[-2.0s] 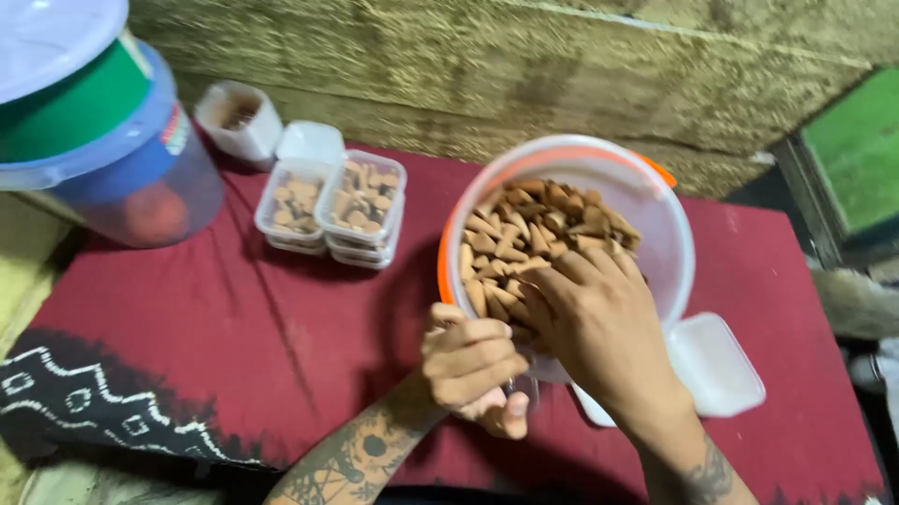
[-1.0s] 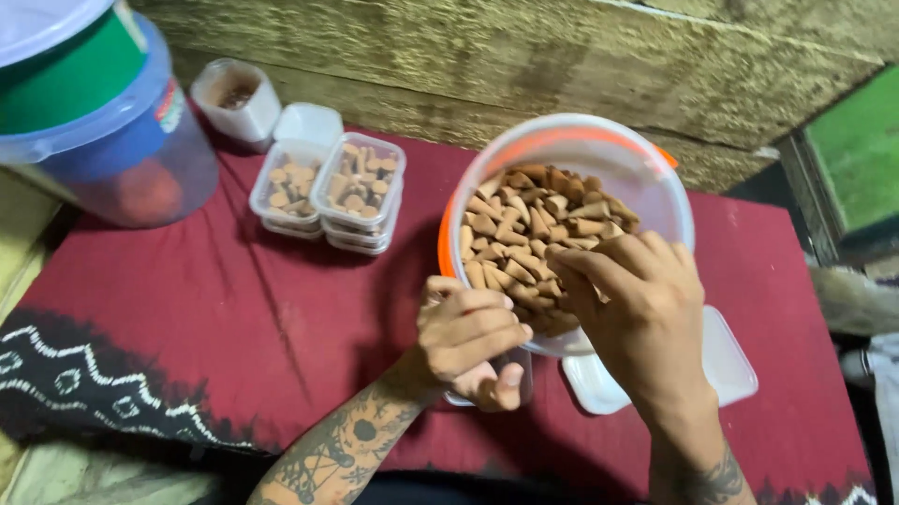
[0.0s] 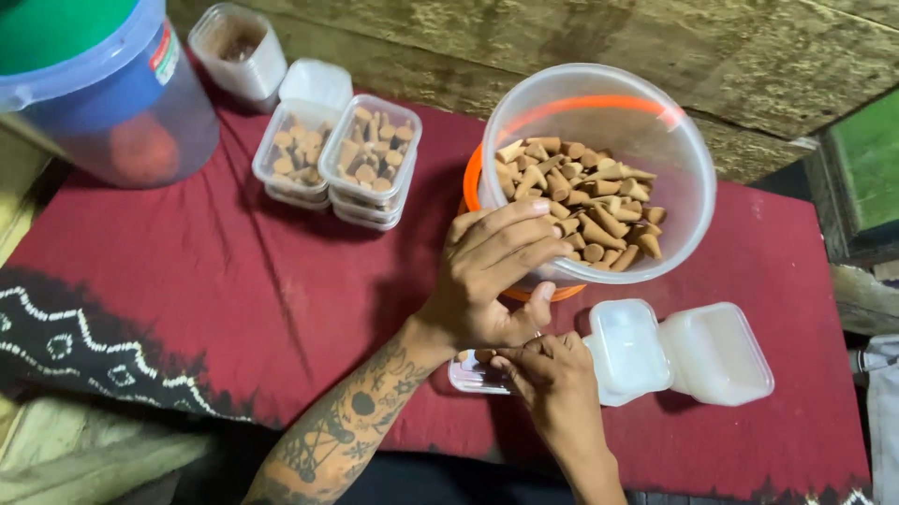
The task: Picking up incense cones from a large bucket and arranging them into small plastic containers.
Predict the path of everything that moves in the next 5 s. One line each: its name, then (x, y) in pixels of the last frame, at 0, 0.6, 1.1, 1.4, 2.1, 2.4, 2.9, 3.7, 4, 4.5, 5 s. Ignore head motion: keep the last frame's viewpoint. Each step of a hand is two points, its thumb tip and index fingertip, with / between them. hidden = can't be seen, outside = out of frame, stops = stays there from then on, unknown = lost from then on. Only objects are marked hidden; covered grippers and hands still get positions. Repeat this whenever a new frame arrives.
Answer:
large clear bucket with orange handle: (593, 178) (598, 183) (598, 183) (598, 183) (598, 183) (598, 183) (598, 183) (610, 205) (596, 231) (595, 241) (599, 239)
small clear plastic container: (486, 369) (523, 358) (538, 365) (546, 366) (511, 362) (514, 362) (505, 364) (543, 373) stops
left hand: (547, 282)/(567, 246) (529, 320)/(532, 291) (506, 354)/(503, 351) (507, 359)/(501, 343) (475, 360)/(475, 348) (471, 359)/(476, 348) (474, 355)/(475, 339) (567, 335)/(568, 299) (542, 357)/(546, 339) (548, 371)/(546, 356) (544, 371)/(549, 352)
right hand: (497, 363)/(499, 349) (547, 360)/(549, 337) (542, 362)/(545, 336) (545, 364)/(548, 338) (509, 362)/(514, 342) (508, 361)/(512, 350) (546, 354)/(551, 333) (560, 360)/(562, 341) (566, 383)/(572, 371) (666, 340)/(677, 331) (602, 266)/(617, 256)

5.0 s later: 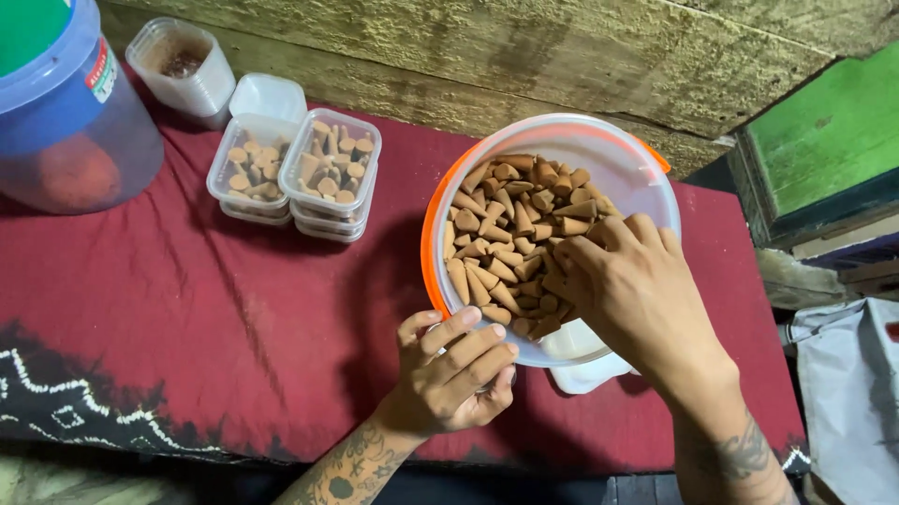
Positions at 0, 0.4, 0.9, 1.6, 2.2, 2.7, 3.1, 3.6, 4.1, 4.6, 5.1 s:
large clear bucket with orange handle: (552, 240) (553, 241) (563, 216) (565, 194) stops
small clear plastic container: (509, 370) (509, 370) (509, 370) (509, 370) (509, 370) (474, 362) (472, 359) (471, 360) (506, 355) (499, 357) (490, 358)
brown incense cone: hidden hidden (537, 371) hidden hidden (497, 357) (486, 359) (490, 358) hidden hidden hidden
left hand: (510, 369)/(514, 350) (508, 367)/(514, 350) (485, 329)/(521, 310) (488, 300)/(526, 270) (501, 296)/(537, 243) (473, 412)/(458, 312) (461, 397)/(457, 316) (462, 375)/(455, 334) (516, 356)/(507, 361) (515, 358)/(503, 366) (507, 367)/(503, 334)
right hand: (557, 265)/(569, 254) (565, 270)/(581, 269) (553, 378)/(561, 379) (502, 356)/(505, 352) (494, 363)/(493, 359) (505, 360)/(507, 351) (496, 361)/(502, 340) (516, 363)/(519, 331) (538, 381)/(542, 361) (526, 381)/(526, 364) (520, 385)/(527, 355)

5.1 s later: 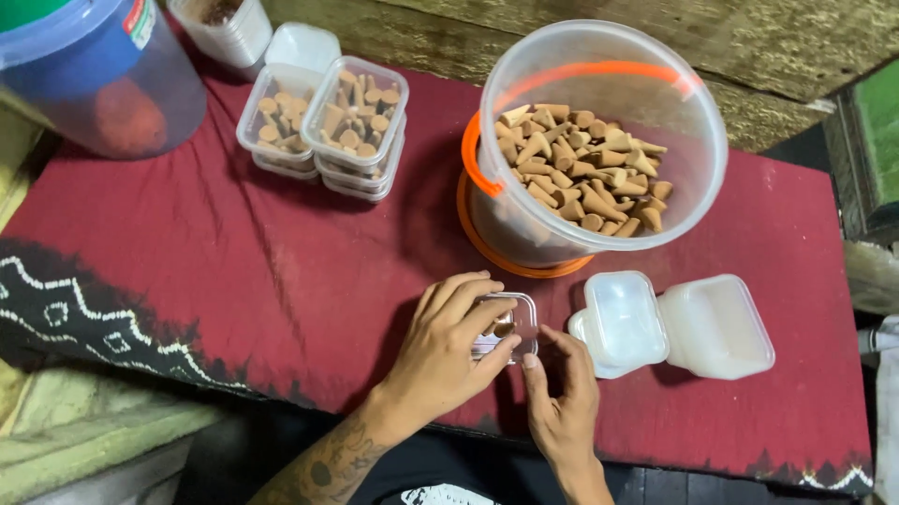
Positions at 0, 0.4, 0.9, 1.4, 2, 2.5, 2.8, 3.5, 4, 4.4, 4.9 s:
large clear bucket with orange handle: (594, 150) (594, 150) (594, 150) (594, 150) (594, 150) (594, 150) (598, 145) (592, 193) (588, 208) (588, 208) (584, 158)
left hand: (515, 338)/(514, 303) (512, 272)/(522, 249) (541, 272)/(545, 257) (560, 282)/(538, 294) (550, 285)/(552, 256) (541, 319)/(556, 269) (569, 262)/(577, 204) (561, 361)/(560, 317) (558, 373)/(566, 336) (556, 369)/(567, 337) (560, 304)/(568, 254)
right hand: (531, 358)/(543, 328) (577, 287)/(586, 255) (580, 287)/(586, 272) (577, 290)/(593, 259) (593, 268)/(604, 312) (557, 283)/(567, 250) (597, 283)/(598, 278) (642, 225)/(644, 210) (655, 184)/(651, 152) (635, 187)/(663, 184) (619, 338)/(624, 336)

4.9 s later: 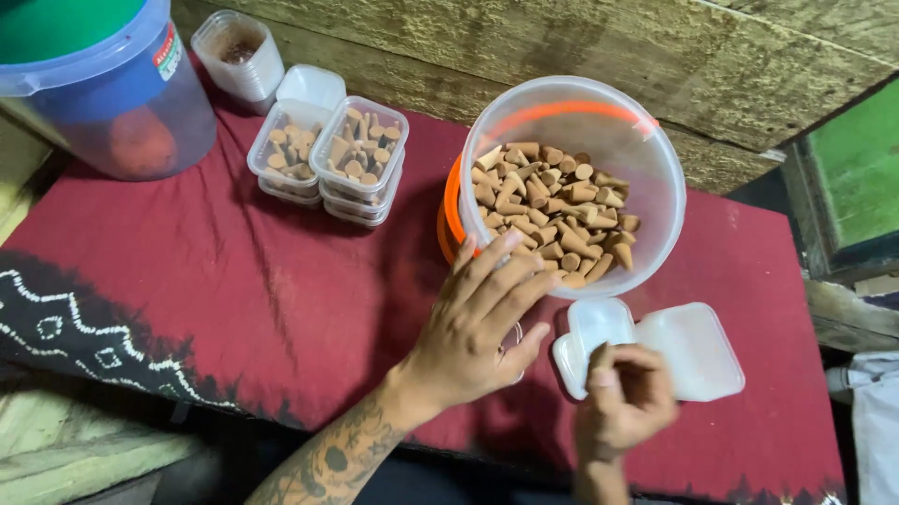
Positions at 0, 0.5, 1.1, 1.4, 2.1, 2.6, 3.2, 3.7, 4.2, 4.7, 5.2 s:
small clear plastic container: (506, 351) (506, 351) (506, 351) (479, 334) (477, 331) (476, 328) (477, 326) (478, 331) stops
pale tan incense cone: (604, 356) (523, 354) (488, 356) (482, 352) (459, 351) (443, 350) stops
left hand: (547, 321)/(555, 274) (506, 327)/(504, 293) (471, 356)/(473, 349) (468, 354)/(466, 350) (447, 346)/(433, 353) (476, 385)/(486, 311) (472, 376)/(478, 327) (481, 393)/(489, 336) (478, 386)/(486, 333) (510, 346)/(508, 310) (513, 210)/(522, 204)
right hand: (602, 356)/(607, 355) (525, 362)/(533, 359) (491, 367)/(501, 356) (483, 383)/(516, 322) (467, 374)/(505, 312) (469, 374)/(504, 314) (468, 379)/(498, 322) (494, 351)/(503, 335) (495, 342)/(500, 335) (501, 350)/(518, 324) (559, 349)/(576, 333)

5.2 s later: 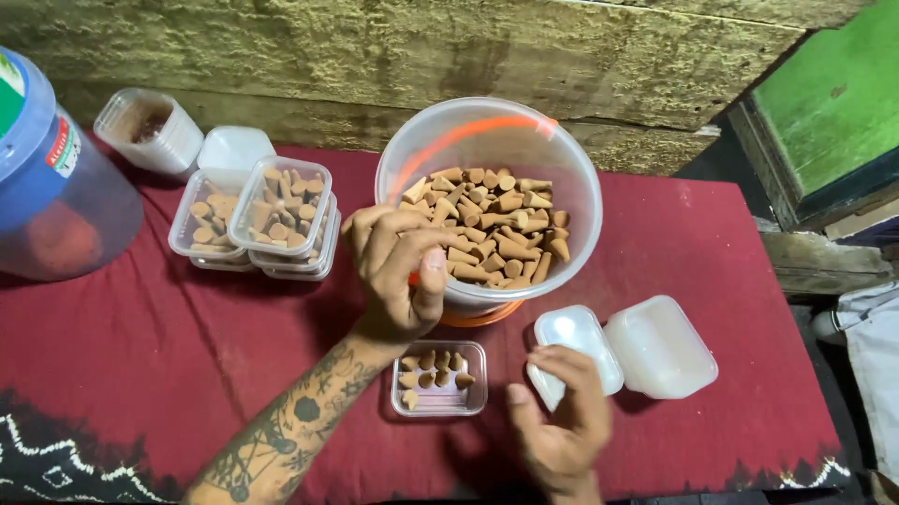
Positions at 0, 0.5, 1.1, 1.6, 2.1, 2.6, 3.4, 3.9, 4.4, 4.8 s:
large clear bucket with orange handle: (487, 208) (480, 205) (499, 226) (502, 230) (504, 226) (492, 205) (488, 198) (492, 207) stops
pale tan incense cone: hidden hidden hidden hidden hidden (497, 211) (454, 257) (586, 326) (487, 393) (464, 420)
left hand: (432, 260)/(450, 244) (424, 265)/(454, 261) (437, 305)/(442, 300) (440, 307)/(443, 304) (442, 301)/(448, 297) (434, 253)/(442, 240) (418, 269)/(424, 251) (428, 287)/(413, 250) (418, 358)/(417, 339) (454, 426)/(452, 401)
right hand: (519, 383)/(534, 363) (519, 205)/(533, 191) (525, 239)/(528, 231) (539, 238)/(533, 227) (531, 247)/(533, 232) (507, 233)/(510, 203) (464, 271)/(456, 242) (579, 309)/(587, 312) (492, 407)/(497, 385) (472, 429)/(475, 405)

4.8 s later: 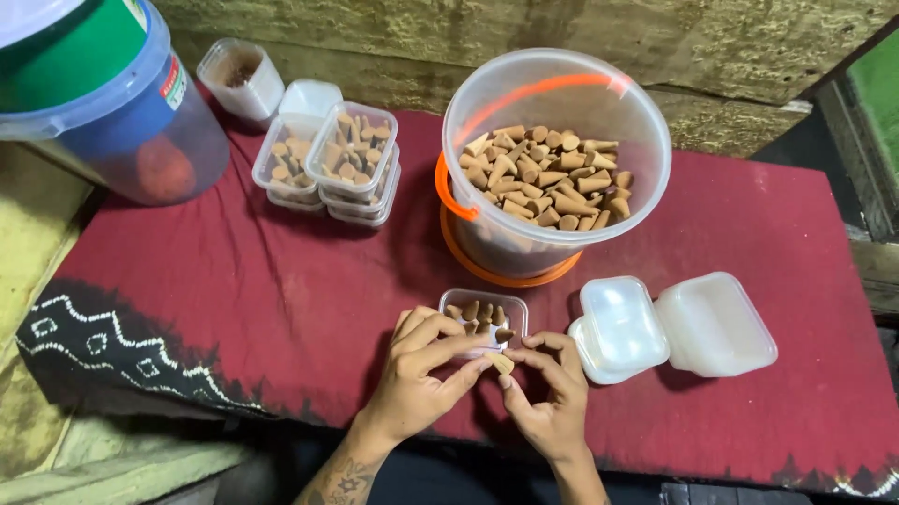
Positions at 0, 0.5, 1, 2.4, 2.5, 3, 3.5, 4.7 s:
pale tan incense cone: (499, 362) (470, 330) (463, 340) stops
left hand: (489, 361)/(490, 336) (467, 327)/(460, 330) (444, 327)/(439, 286) (460, 335)/(473, 304) (459, 336)/(475, 306) (438, 318)/(452, 288) (445, 323)/(458, 294) (459, 320)/(443, 294)
right hand: (505, 374)/(511, 352) (513, 364)/(530, 328) (521, 353)/(531, 329) (506, 311)/(516, 305) (502, 313)/(512, 307) (529, 311)/(520, 302) (525, 312)/(519, 305) (519, 310)/(513, 304)

